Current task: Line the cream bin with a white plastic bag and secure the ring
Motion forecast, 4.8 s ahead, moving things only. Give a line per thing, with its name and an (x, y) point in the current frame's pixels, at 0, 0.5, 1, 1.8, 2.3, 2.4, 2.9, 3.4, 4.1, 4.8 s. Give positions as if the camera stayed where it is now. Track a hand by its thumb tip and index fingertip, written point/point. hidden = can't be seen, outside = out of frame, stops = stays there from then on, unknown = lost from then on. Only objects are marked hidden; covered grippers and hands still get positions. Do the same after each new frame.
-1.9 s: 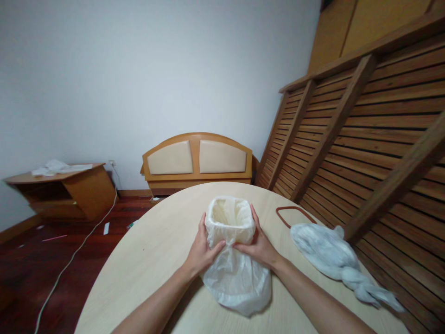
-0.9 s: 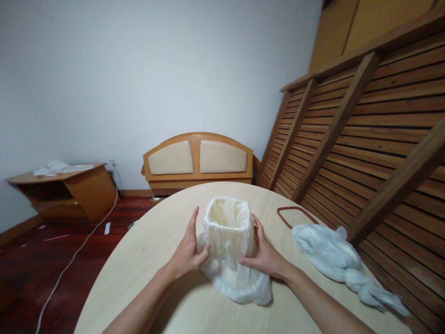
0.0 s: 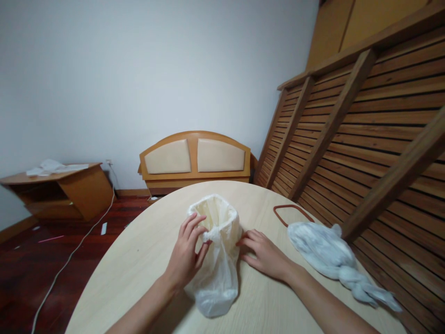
cream bin: (218, 234) (212, 227) (211, 226) (228, 244) (225, 242) (223, 241) (215, 235) (208, 230) (208, 232) (228, 248)
white plastic bag: (216, 260) (211, 246) (213, 244) (220, 264) (220, 265) (220, 265) (213, 262) (208, 247) (210, 246) (229, 276)
left hand: (205, 238)/(209, 233) (193, 224)/(191, 221) (188, 220)/(185, 218) (210, 250)/(212, 248) (205, 246)/(208, 245) (203, 243)/(205, 243) (197, 233)/(199, 233) (194, 228)/(195, 226) (192, 228)/(194, 226) (208, 251)/(211, 249)
right hand: (244, 257)/(237, 249) (245, 231)/(245, 222) (245, 230)/(246, 217) (256, 263)/(258, 207) (246, 265)/(253, 212) (248, 273)/(249, 215) (251, 272)/(254, 261) (238, 271)/(242, 256) (256, 272)/(253, 275) (265, 256)/(259, 217)

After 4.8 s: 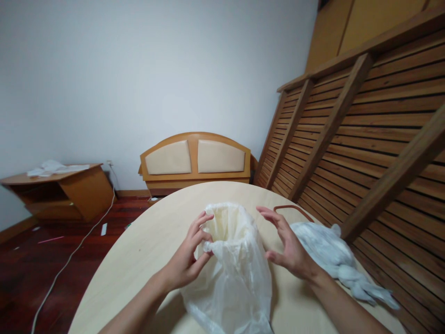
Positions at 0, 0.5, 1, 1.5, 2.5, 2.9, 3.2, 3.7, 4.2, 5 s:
cream bin: (229, 247) (232, 254) (231, 252) (231, 249) (231, 240) stops
white plastic bag: (230, 274) (232, 279) (230, 278) (231, 278) (235, 263) (237, 261) stops
brown square ring: (293, 216) (293, 216) (293, 216) (293, 216) (293, 216) (293, 216) (293, 216) (287, 218) (280, 219) (274, 218)
left hand: (209, 249)/(213, 247) (211, 285)/(205, 214) (225, 276)/(205, 216) (231, 265)/(199, 214) (224, 266)/(205, 220) (227, 263)/(202, 220) (228, 263)/(209, 221) (228, 263)/(204, 221) (225, 245)/(219, 207) (230, 234)/(224, 214)
right hand: (265, 254)/(260, 216) (250, 273)/(256, 211) (247, 273)/(240, 229) (232, 270)/(256, 215) (246, 257)/(244, 221) (254, 245)/(247, 223) (273, 226)/(271, 214) (274, 229)/(272, 222) (271, 229)/(265, 225) (275, 229)/(267, 225)

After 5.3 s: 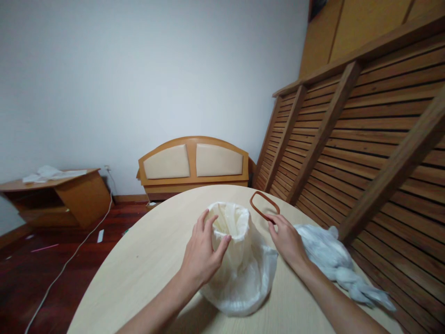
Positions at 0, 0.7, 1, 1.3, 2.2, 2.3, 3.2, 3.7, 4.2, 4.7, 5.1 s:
cream bin: (229, 241) (229, 244) (229, 244) (229, 244) (229, 244) (229, 244) (229, 245) (229, 245) (230, 247) (233, 250) (233, 250)
white plastic bag: (236, 265) (234, 269) (234, 269) (234, 269) (234, 269) (234, 269) (234, 269) (233, 269) (234, 271) (236, 277) (236, 278)
brown square ring: (265, 207) (238, 214) (234, 225) (236, 231) (229, 218) (229, 218) (229, 220) (229, 223) (230, 225) (233, 229) (233, 230)
left hand: (225, 234)/(218, 216) (212, 227)/(222, 210) (202, 222)/(216, 217) (210, 233)/(216, 233) (220, 234)/(224, 233) (220, 235)/(225, 233) (219, 236)/(227, 234) (220, 239)/(229, 238) (222, 243)/(229, 242) (225, 249)/(233, 249) (226, 251)/(231, 250)
right hand: (270, 221)/(263, 215) (261, 239)/(248, 235) (262, 242)/(252, 241) (267, 238)/(261, 236) (252, 254)/(253, 213) (250, 254)/(252, 213) (250, 242)/(244, 227) (249, 240)/(244, 228) (249, 246)/(246, 232) (249, 253)/(247, 224) (251, 255)/(248, 223)

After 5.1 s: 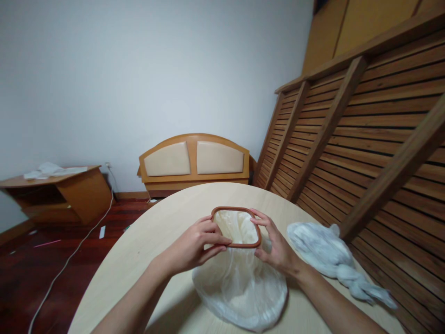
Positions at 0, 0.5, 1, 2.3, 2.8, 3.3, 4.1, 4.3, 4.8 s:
cream bin: (235, 248) (233, 248) (233, 249) (233, 261) (231, 261) (233, 262) (234, 260) stops
white plastic bag: (238, 276) (237, 276) (238, 277) (238, 285) (236, 286) (237, 288) (239, 286) stops
brown square ring: (236, 227) (235, 227) (234, 228) (234, 242) (235, 242) (237, 241) (236, 239) stops
left hand: (228, 249)/(233, 247) (225, 250)/(235, 247) (220, 249)/(229, 241) (217, 268)/(217, 227) (217, 269)/(216, 225) (217, 271)/(214, 223) (222, 271)/(215, 225) (224, 272)/(218, 229) (225, 269)/(223, 240)
right hand: (253, 253)/(250, 221) (253, 251)/(245, 240) (253, 250)/(245, 241) (260, 267)/(244, 219) (258, 267)/(244, 223) (259, 267)/(247, 224) (255, 261)/(248, 220) (256, 260)/(249, 220) (258, 258)/(249, 219)

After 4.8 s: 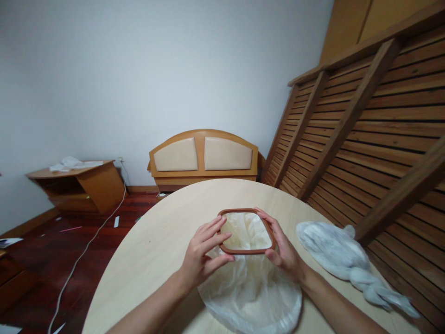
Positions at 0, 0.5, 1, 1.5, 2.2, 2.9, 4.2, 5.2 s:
white plastic bag: (249, 277) (250, 277) (248, 276) (248, 275) (248, 276) (246, 272) (247, 271) (245, 253)
brown square ring: (246, 231) (246, 231) (244, 232) (243, 231) (243, 230) (241, 227) (245, 235) (242, 242)
left hand: (233, 261)/(232, 234) (231, 258)/(232, 239) (230, 263)/(224, 231) (228, 255)/(217, 221) (226, 252)/(229, 248) (225, 243)/(229, 242) (220, 244)/(224, 242) (233, 264)/(230, 265)
right hand: (267, 253)/(258, 214) (268, 254)/(258, 215) (268, 254)/(257, 219) (267, 254)/(256, 220) (264, 254)/(257, 221) (258, 251)/(257, 221) (261, 268)/(258, 262) (248, 269)/(255, 269)

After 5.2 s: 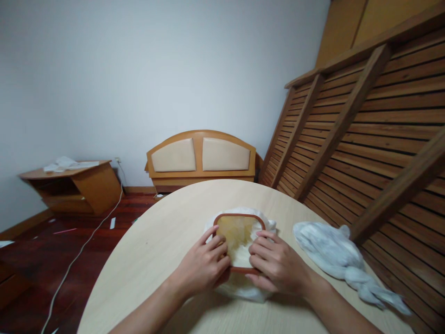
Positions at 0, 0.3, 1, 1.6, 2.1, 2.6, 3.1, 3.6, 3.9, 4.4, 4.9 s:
cream bin: (239, 244) (238, 243) (245, 255) (241, 258) (238, 254) (230, 254) (227, 249) (235, 245) (237, 245) (239, 240) (242, 238)
white plastic bag: (242, 253) (240, 251) (240, 242) (241, 244) (241, 244) (236, 264) (236, 277) (241, 275) (241, 273) (243, 263) (245, 260)
brown square ring: (239, 243) (238, 242) (248, 266) (241, 270) (237, 265) (229, 256) (226, 245) (236, 232) (238, 226) (239, 217) (245, 216)
left hand: (230, 265)/(227, 266) (229, 267)/(225, 265) (243, 300)/(239, 286) (219, 252)/(232, 232) (217, 243)/(227, 237) (210, 229)/(215, 227) (207, 221)/(209, 220) (217, 245)/(211, 210) (224, 246)/(212, 210) (223, 240)/(223, 219) (221, 244)/(214, 215)
right hand: (245, 270)/(251, 270) (241, 269)/(245, 266) (258, 242)/(248, 237) (253, 248)/(242, 244) (250, 246)/(242, 239) (249, 259)/(243, 223) (244, 286)/(240, 236) (252, 260)/(247, 226) (251, 251)/(246, 227) (250, 239)/(248, 225) (253, 237)/(251, 233)

